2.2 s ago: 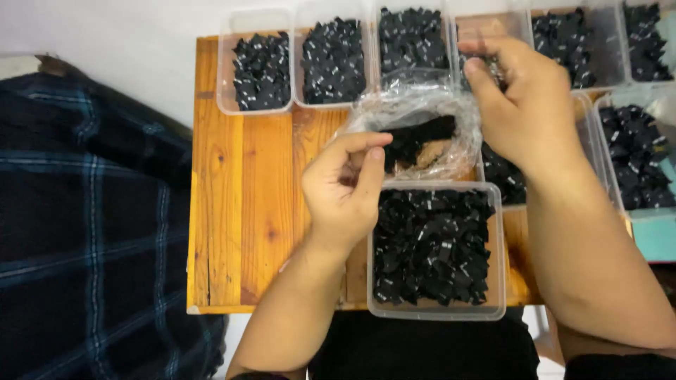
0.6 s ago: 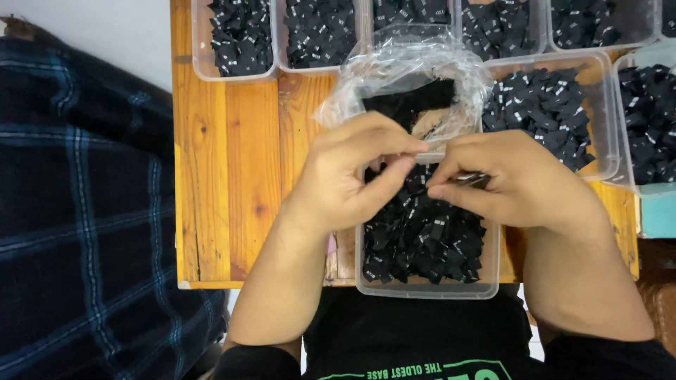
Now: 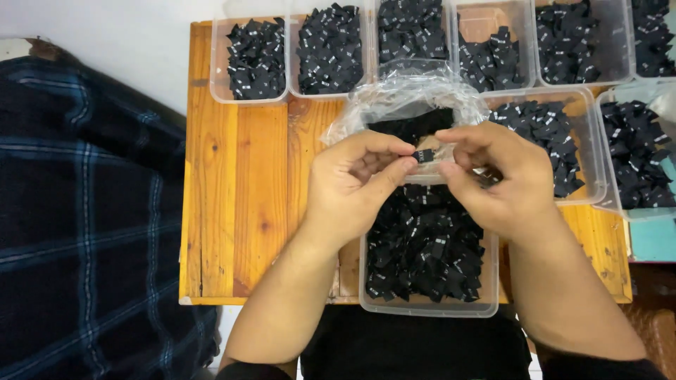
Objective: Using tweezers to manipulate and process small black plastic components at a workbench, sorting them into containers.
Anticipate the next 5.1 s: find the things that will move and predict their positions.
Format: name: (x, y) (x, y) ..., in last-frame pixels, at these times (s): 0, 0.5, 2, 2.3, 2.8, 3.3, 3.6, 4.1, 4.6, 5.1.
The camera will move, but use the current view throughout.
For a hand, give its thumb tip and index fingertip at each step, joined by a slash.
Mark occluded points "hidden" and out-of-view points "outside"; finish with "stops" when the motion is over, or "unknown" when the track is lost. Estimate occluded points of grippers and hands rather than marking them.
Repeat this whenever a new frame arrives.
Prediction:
black thread snips: (487, 174) (486, 165) (478, 153) (480, 148) (453, 152) (454, 139) (465, 151) (463, 158) (480, 166) (477, 167)
small black label with white print: (424, 156) (432, 160) (428, 148) (417, 142) (407, 143) (423, 122) (418, 127) (415, 140) (431, 152) (429, 155)
left hand: (414, 164)/(410, 150) (420, 164)/(421, 160) (427, 152)/(434, 135) (414, 147)/(412, 134) (397, 146)/(402, 136) (417, 123)/(422, 115) (412, 128)/(416, 121) (408, 138)/(413, 137) (428, 153)/(434, 148) (424, 153)/(431, 148)
right hand: (443, 161)/(442, 137) (439, 160)/(440, 161) (437, 147)/(436, 143) (441, 142)/(437, 128) (452, 149)/(423, 144) (461, 139)/(439, 139) (456, 147)/(449, 138) (450, 160)/(454, 136) (432, 167)/(438, 145) (429, 163)/(436, 153)

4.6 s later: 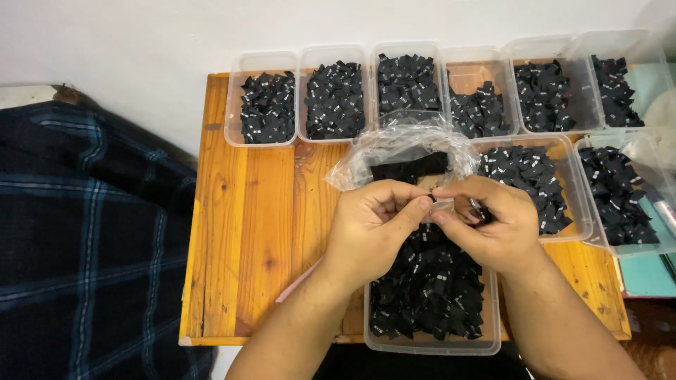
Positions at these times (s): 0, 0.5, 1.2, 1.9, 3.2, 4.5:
black thread snips: (477, 210) (475, 211) (474, 212) (481, 212) (455, 209) (453, 210)
small black label with white print: (432, 197) (430, 199) (427, 196) (430, 198) (416, 191) (416, 193)
left hand: (430, 199)/(435, 194) (427, 198)/(432, 194) (422, 199)/(426, 199) (430, 201)/(429, 194) (412, 195)/(417, 194) (415, 197)/(416, 192)
right hand: (433, 210)/(438, 190) (431, 206)/(436, 197) (430, 204)/(432, 185) (431, 202)/(437, 198) (447, 211)/(448, 194) (438, 204)/(437, 194)

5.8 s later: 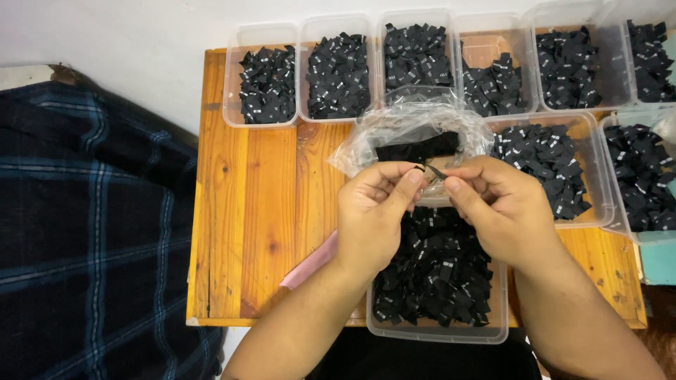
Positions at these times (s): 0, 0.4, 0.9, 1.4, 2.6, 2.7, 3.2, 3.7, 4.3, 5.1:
black thread snips: (448, 179) (464, 189) (461, 192) (460, 192) (459, 173) (462, 173) (478, 184) stops
small black label with white print: (419, 168) (425, 172) (425, 175) (425, 176) (421, 168) (419, 170) (429, 185) (436, 181) (438, 180) (441, 184)
left hand: (419, 172)/(420, 168) (421, 178)/(425, 171) (421, 178)/(425, 177) (422, 180)/(426, 180) (419, 179)/(418, 155) (420, 180)/(419, 156) (422, 182)/(418, 175) (433, 191)/(419, 189) (433, 189)/(435, 177) (439, 191)/(439, 177)
right hand: (452, 178)/(443, 175) (454, 191)/(450, 178) (450, 193)/(447, 178) (447, 193)/(444, 180) (464, 181)/(459, 169) (465, 180)/(459, 166) (455, 186)/(455, 172) (447, 190)/(447, 179) (451, 183)/(452, 177) (451, 185)/(450, 184)

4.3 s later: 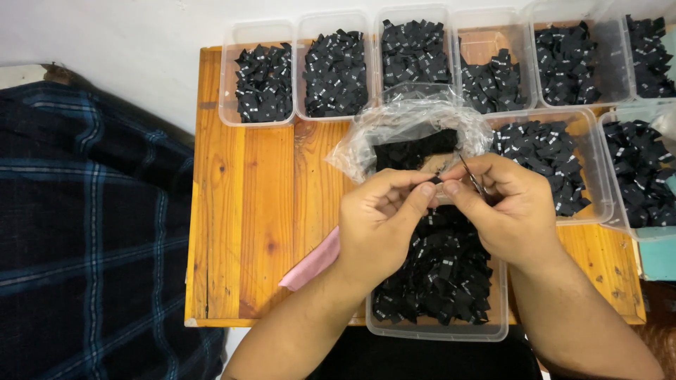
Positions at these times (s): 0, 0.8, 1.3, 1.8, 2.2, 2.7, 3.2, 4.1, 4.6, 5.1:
black thread snips: (475, 182) (473, 184) (453, 192) (454, 194) (454, 195) (454, 195) (457, 194) (454, 194) (458, 192) (452, 193)
small black label with white print: (436, 180) (440, 185) (411, 172) (416, 179) (417, 181) (420, 182) (420, 180) (421, 181) (421, 180) (414, 178)
left hand: (432, 190)/(433, 178) (438, 192)/(438, 177) (403, 173)/(411, 172) (413, 180)/(421, 177) (413, 182)/(420, 179) (416, 185)/(422, 180) (417, 184)/(421, 179) (419, 182)/(421, 176) (420, 181)/(420, 174) (411, 183)/(414, 180)
right hand: (450, 183)/(451, 177) (450, 185)/(449, 184) (447, 189)/(435, 185) (444, 190)/(437, 191) (444, 195)/(439, 190) (445, 195)/(441, 190) (449, 188)/(439, 189) (445, 192)/(437, 188) (448, 187)/(440, 184) (442, 190)/(434, 185)

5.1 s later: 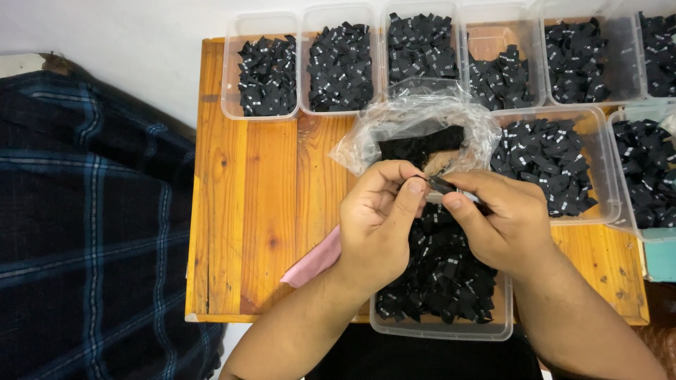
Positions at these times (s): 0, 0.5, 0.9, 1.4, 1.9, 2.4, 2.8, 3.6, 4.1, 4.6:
black thread snips: (459, 192) (459, 194) (459, 194) (466, 191) (480, 181) (475, 178) (495, 182) (507, 165) (515, 72) (481, 38)
small black label with white print: (421, 176) (422, 178) (424, 179) (428, 179) (437, 181) (425, 171) (427, 172) (447, 169) hidden hidden
left hand: (418, 181)/(421, 178) (419, 180)/(423, 175) (419, 181)/(423, 176) (427, 183)/(428, 174) (432, 187)/(435, 174) (410, 176)/(427, 159) (411, 178)/(429, 158) (433, 189)/(435, 170) (379, 166)/(384, 150) (381, 171)/(389, 149)
right hand: (449, 189)/(441, 184) (447, 192)/(439, 187) (446, 192)/(438, 189) (453, 189)/(447, 180) (459, 181)/(454, 177) (455, 178)/(463, 152) (457, 181)/(458, 149) (466, 161)/(469, 164) (479, 75)/(480, 84) (461, 44)/(458, 55)

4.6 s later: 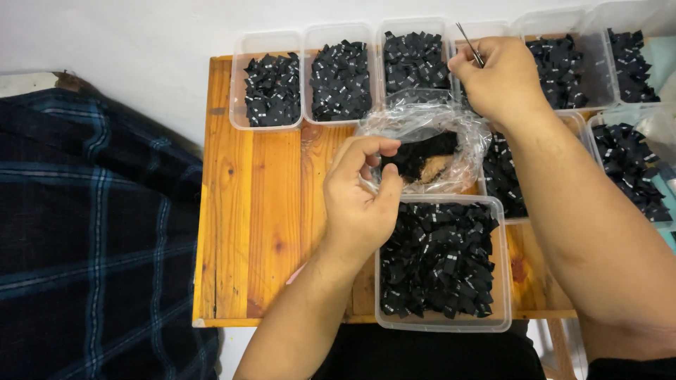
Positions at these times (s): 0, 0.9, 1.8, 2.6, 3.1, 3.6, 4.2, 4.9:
black thread snips: (473, 51) (517, 135) (475, 173) (475, 167) (484, 165) (481, 167) (481, 165) (444, 182)
small black label with white print: hidden hidden (421, 181) (432, 176) (436, 174) (435, 175) (430, 172) (422, 172)
left hand: (389, 168)/(396, 147) (426, 235)/(424, 230) (413, 184)/(411, 181) (430, 184)/(433, 171) (431, 180)/(429, 172) (431, 181)/(431, 174) (425, 176)/(427, 177) (418, 177)/(421, 179)
right hand: (455, 56)/(453, 66) (491, 130)/(486, 114) (437, 192)/(436, 177) (440, 182)/(441, 181) (445, 177)/(447, 171) (443, 177)/(447, 177) (449, 170)/(445, 166) (445, 196)/(434, 188)

